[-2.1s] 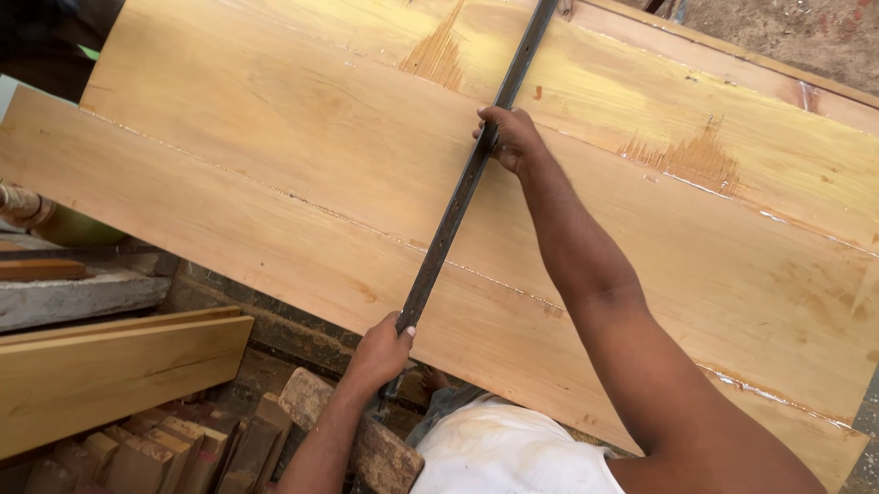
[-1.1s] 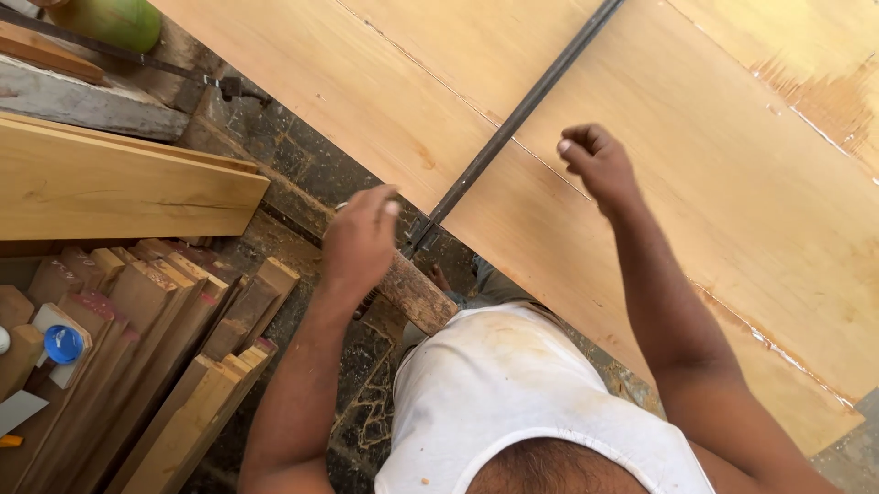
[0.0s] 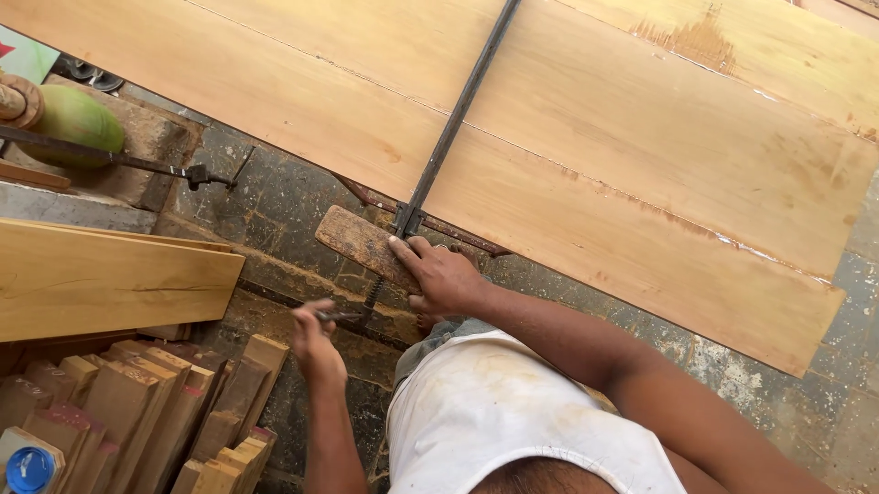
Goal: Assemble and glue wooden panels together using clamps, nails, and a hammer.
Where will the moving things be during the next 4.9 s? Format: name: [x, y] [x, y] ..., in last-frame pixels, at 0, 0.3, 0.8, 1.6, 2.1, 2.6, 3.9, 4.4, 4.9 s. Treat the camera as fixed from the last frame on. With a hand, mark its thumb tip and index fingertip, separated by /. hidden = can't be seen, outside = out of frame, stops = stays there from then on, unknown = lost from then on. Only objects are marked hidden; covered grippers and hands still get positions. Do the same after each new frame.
left hand: [304, 311]/[330, 308] [381, 323]/[430, 325] [346, 308]/[391, 293] [338, 272]/[348, 289] [295, 276]/[317, 279] [283, 282]/[301, 282] [316, 268]/[306, 276] unknown
right hand: [416, 299]/[395, 236] [419, 300]/[394, 238] [415, 302]/[390, 237] [415, 298]/[394, 235] [405, 300]/[386, 240] [408, 297]/[384, 243] [589, 197]/[598, 169] [684, 88]/[739, 74] [688, 81]/[707, 57]

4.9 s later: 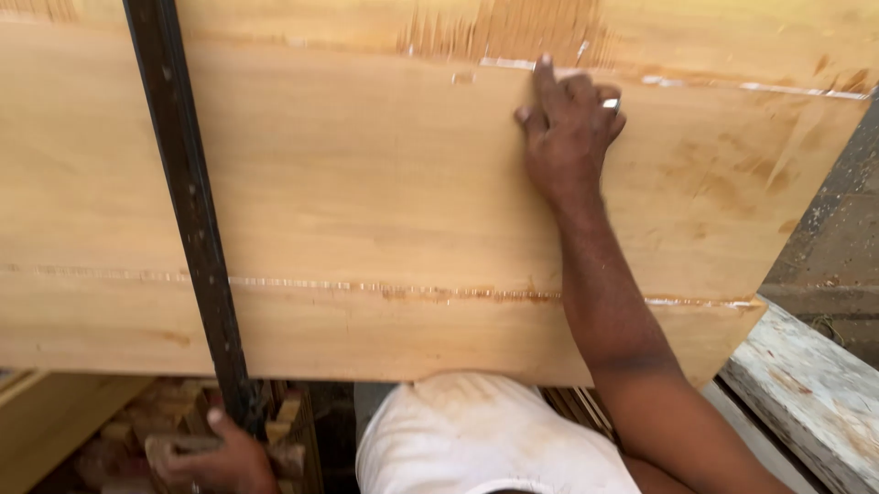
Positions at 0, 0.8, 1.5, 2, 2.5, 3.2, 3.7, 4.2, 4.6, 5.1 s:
long black bar clamp with wooden block: [190, 192] [220, 203] [199, 145] [187, 130] [208, 126] [235, 118] [247, 107] [238, 98] [247, 93] [252, 87]
left hand: [213, 428]/[170, 462] [230, 411]/[179, 443] [236, 163]/[153, 124] [208, 160]/[156, 120] [200, 163]/[147, 123] [196, 158]/[139, 117] [194, 159]/[138, 120] [193, 156]/[142, 116] [193, 157]/[139, 119] [193, 160]/[147, 121]
right hand: [519, 110]/[540, 60] [482, 146]/[467, 119] [450, 147]/[446, 119] outside outside [310, 61]/[277, 21] [316, 56]/[269, 42] [317, 7]/outside outside [308, 10]/outside

